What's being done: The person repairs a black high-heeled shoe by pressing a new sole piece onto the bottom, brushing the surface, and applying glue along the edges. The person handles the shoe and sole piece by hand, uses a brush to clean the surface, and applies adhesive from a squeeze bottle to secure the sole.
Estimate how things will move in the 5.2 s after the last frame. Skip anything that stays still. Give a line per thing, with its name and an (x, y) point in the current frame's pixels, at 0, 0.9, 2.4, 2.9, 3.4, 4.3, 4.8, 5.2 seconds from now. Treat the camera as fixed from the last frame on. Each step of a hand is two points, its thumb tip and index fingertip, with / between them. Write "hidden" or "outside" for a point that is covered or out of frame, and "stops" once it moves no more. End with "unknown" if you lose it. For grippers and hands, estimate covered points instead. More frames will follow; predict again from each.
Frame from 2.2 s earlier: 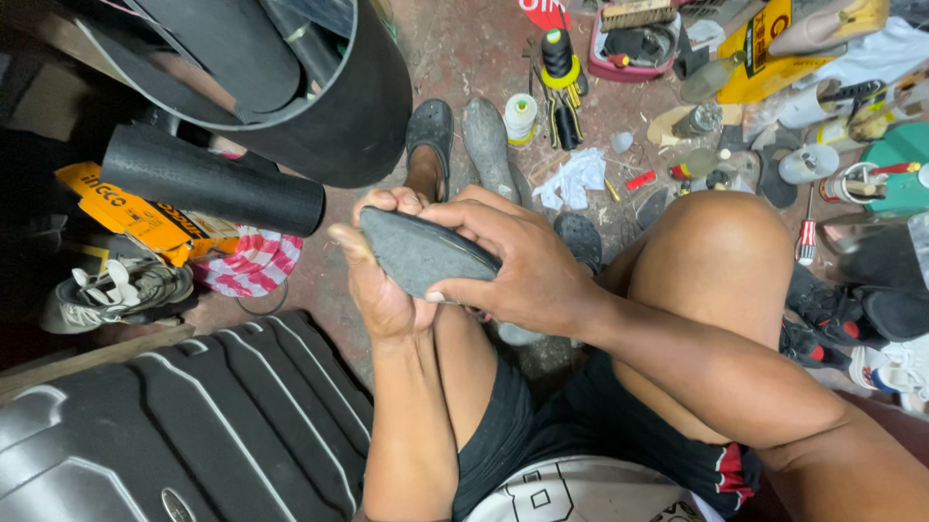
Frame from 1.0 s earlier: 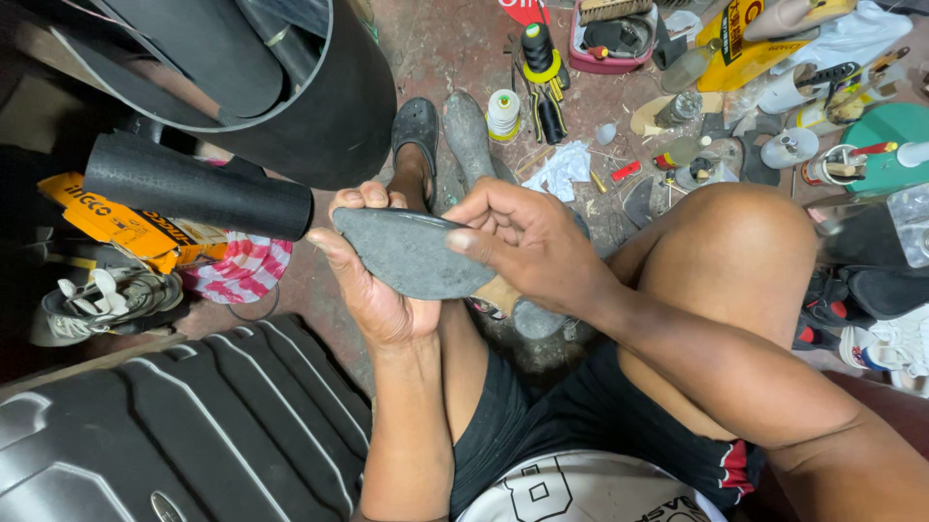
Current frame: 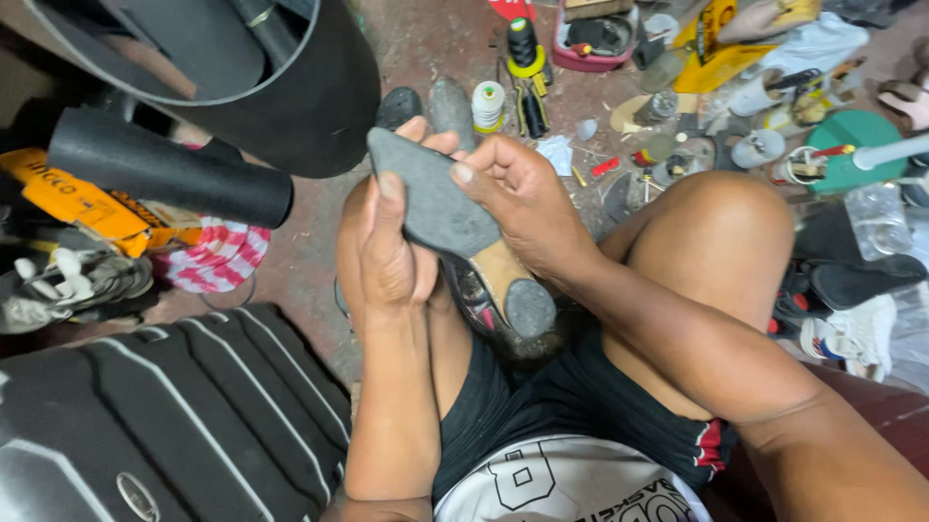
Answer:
black pointed high-heeled shoe with gray sole: (457, 225) (436, 210) (409, 185) (395, 191) (396, 216) (381, 219) stops
left hand: (379, 178)/(417, 126) (366, 214)/(354, 103) (377, 190)/(319, 103) (345, 185)/(305, 117) (264, 188)/(296, 147) (275, 199)/(288, 148) (259, 200)/(309, 189) (335, 204)/(278, 169)
right hand: (458, 172)/(460, 181) (460, 264)/(425, 152) (462, 253)/(432, 158) (457, 278)/(433, 162) (462, 287)/(426, 185) (458, 266)/(423, 181) (457, 272)/(422, 189) (454, 272)/(422, 189)

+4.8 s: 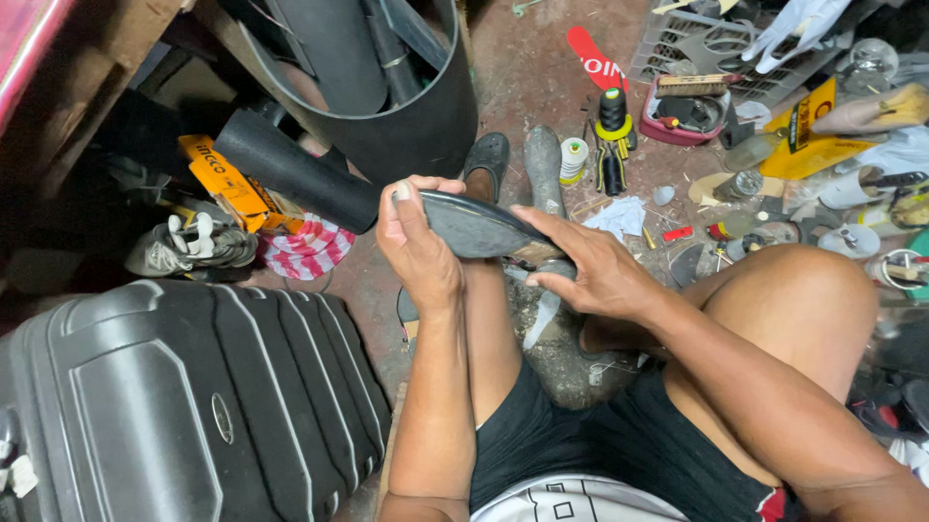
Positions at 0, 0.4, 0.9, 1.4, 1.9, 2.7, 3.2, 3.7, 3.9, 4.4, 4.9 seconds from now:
black pointed high-heeled shoe with gray sole: (482, 232) (485, 226) (475, 255) (491, 277) (498, 286) (478, 293) (463, 305) (459, 309) (458, 310) (463, 309) (487, 289)
left hand: (400, 186)/(434, 187) (465, 196)/(423, 163) (395, 231)/(404, 214) (415, 251)/(396, 224) (459, 287)/(441, 266) (451, 303)/(449, 291) (452, 306)/(436, 291) (435, 292)/(437, 288) (430, 291)/(415, 284) (436, 283)/(421, 283) (447, 249)/(434, 243)
right hand: (535, 285)/(524, 206) (533, 284)/(525, 204) (538, 297)/(520, 228) (566, 333)/(536, 247) (564, 328)/(530, 254) (478, 305)/(470, 271) (463, 312)/(460, 292) (463, 301)/(463, 288) (461, 297)/(463, 286) (456, 286)/(469, 282) (493, 266)/(490, 263)

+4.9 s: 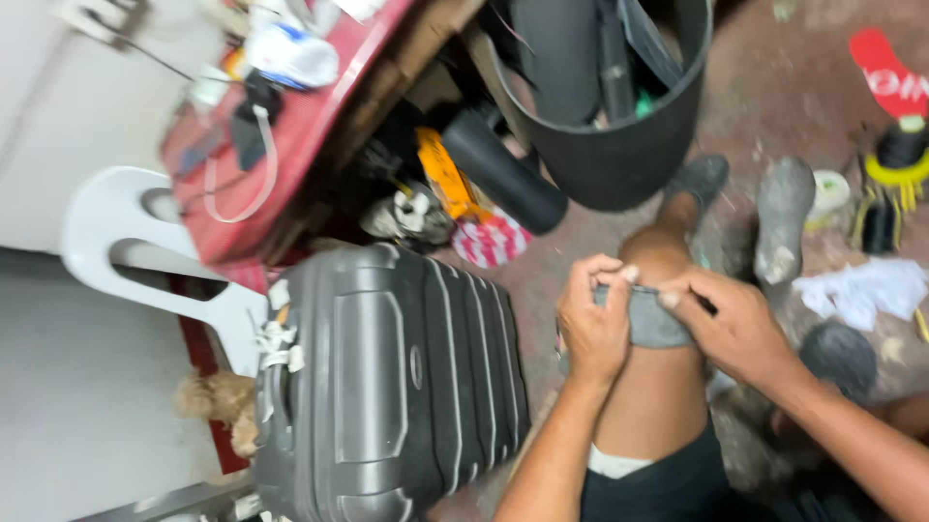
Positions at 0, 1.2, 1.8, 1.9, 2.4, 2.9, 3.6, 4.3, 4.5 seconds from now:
black pointed high-heeled shoe with gray sole: (656, 319) (649, 331) (719, 207) (752, 202) (777, 189) (777, 214) (768, 236) (745, 223) (734, 236)
left hand: (627, 271)/(616, 264) (627, 265)/(614, 262) (642, 139)/(642, 122) (660, 152)/(659, 126) (748, 180)/(727, 129) (723, 173)/(699, 140) (707, 212)/(700, 215) (708, 277)/(718, 288) (710, 272)/(721, 278)
right hand: (668, 299)/(665, 296) (662, 290)/(647, 282) (757, 282)/(774, 219) (791, 264)/(774, 232) (847, 229)/(817, 213) (776, 239)/(804, 220) (796, 288)/(840, 278) outside outside

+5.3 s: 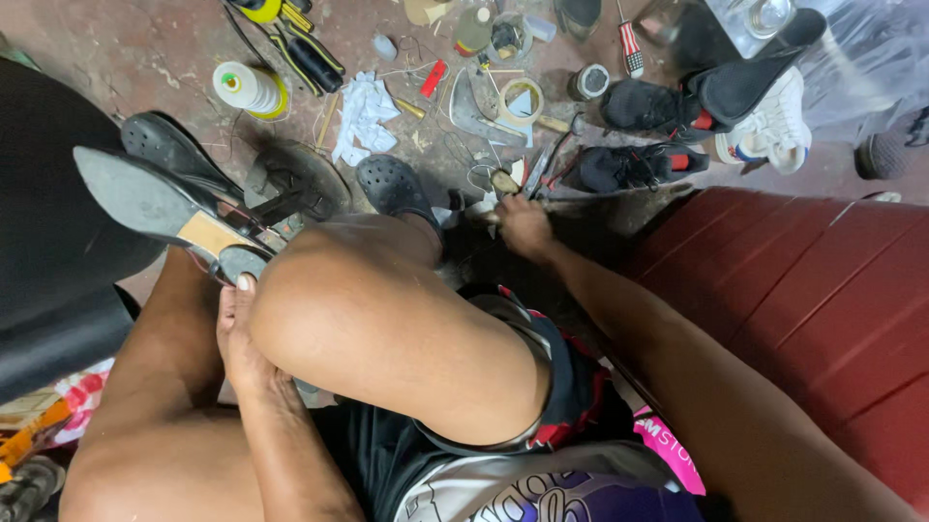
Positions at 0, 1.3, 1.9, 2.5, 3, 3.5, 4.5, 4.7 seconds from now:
black pointed high-heeled shoe with gray sole: (171, 215) (245, 261) (235, 254) (232, 268) (223, 254) (229, 240) (241, 253) (237, 251)
wooden-handled hammer: (505, 186) hidden (234, 281) (240, 266) (273, 242) (197, 98) (131, 185) (97, 124)
left hand: (242, 278)/(252, 265) (296, 289)/(286, 280) (291, 288)/(296, 282) (287, 292)/(288, 290) (286, 290)/(284, 283) (302, 290)/(298, 285) (306, 295)/(300, 287) (307, 296)/(302, 291)
right hand: (505, 223)/(497, 210) (119, 356)/(123, 323) (278, 313)/(271, 281) (253, 273)/(267, 252) (271, 244)/(291, 233) (236, 164)/(258, 169) (103, 173)/(157, 169) (100, 162)/(129, 140)

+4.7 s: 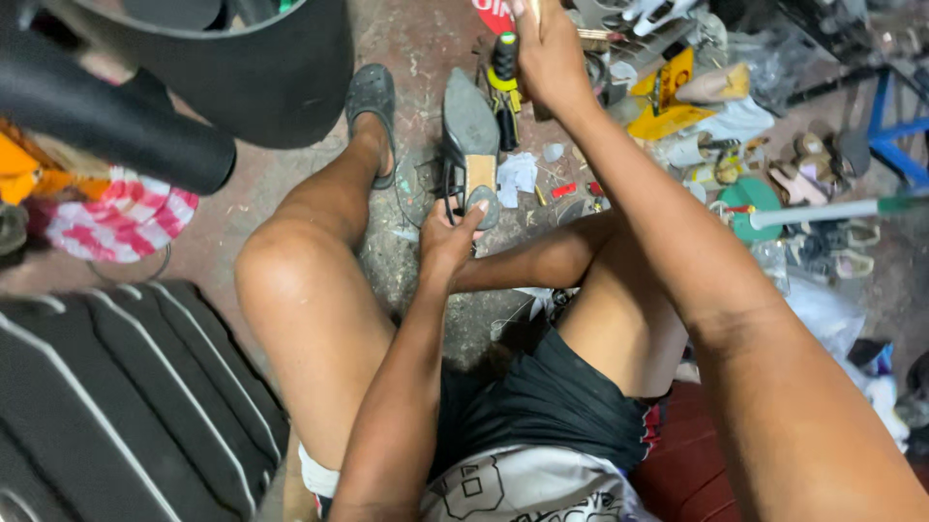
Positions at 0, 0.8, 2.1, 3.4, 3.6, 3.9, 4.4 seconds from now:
black pointed high-heeled shoe with gray sole: (472, 142) (478, 138) (478, 122) (485, 120) (480, 118) (483, 126) (481, 138)
wooden-handled hammer: (534, 12) (467, 44) (482, 149) (560, 127) (546, 135) (614, 95) (512, 45)
left hand: (485, 207)/(470, 204) (497, 202)/(464, 204) (490, 196)/(447, 187) (483, 195)/(455, 185) (482, 187)/(456, 178) (483, 196)/(457, 187) (488, 203)/(459, 195)
right hand: (515, 27)/(523, 33) (475, 60)/(492, 52) (488, 175)/(510, 163) (539, 158)/(539, 158) (525, 165)/(532, 167) (578, 129)/(566, 141) (519, 36)/(535, 32)

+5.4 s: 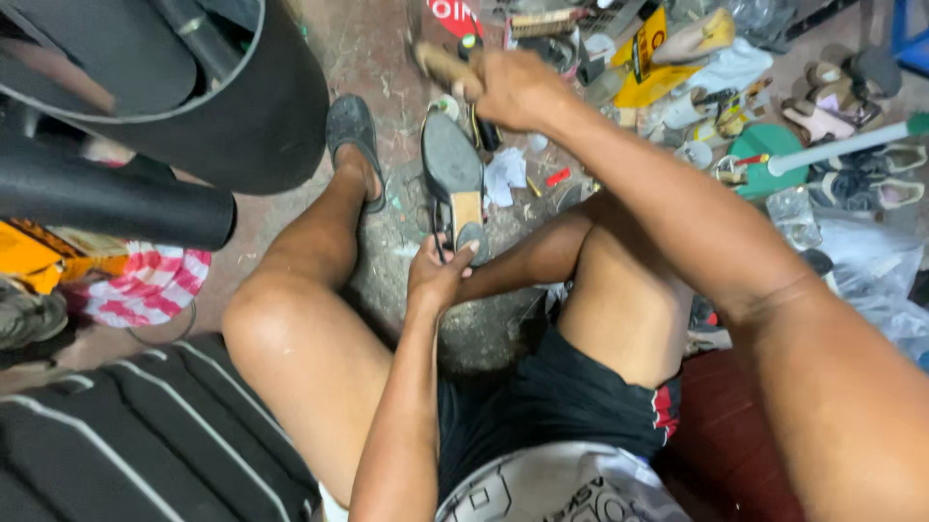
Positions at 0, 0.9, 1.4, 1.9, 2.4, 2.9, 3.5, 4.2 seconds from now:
black pointed high-heeled shoe with gray sole: (454, 181) (453, 182) (445, 161) (444, 161) (447, 154) (438, 168) (451, 165) (448, 137)
wooden-handled hammer: (443, 67) (437, 120) (449, 179) (533, 105) (498, 71) (467, 51) (539, 29) (578, 313)
left hand: (475, 241)/(451, 233) (473, 240)/(453, 229) (462, 231)/(447, 227) (454, 222)/(443, 219) (458, 226)/(443, 221) (446, 234)/(436, 229) (446, 212)/(439, 207) (452, 176)/(449, 173)
right hand: (472, 93)/(485, 81) (452, 149)/(464, 121) (470, 199)/(483, 181) (507, 146)/(503, 143) (496, 126)/(496, 121) (465, 92)/(469, 93) (536, 70)/(534, 42) (574, 303)/(569, 305)

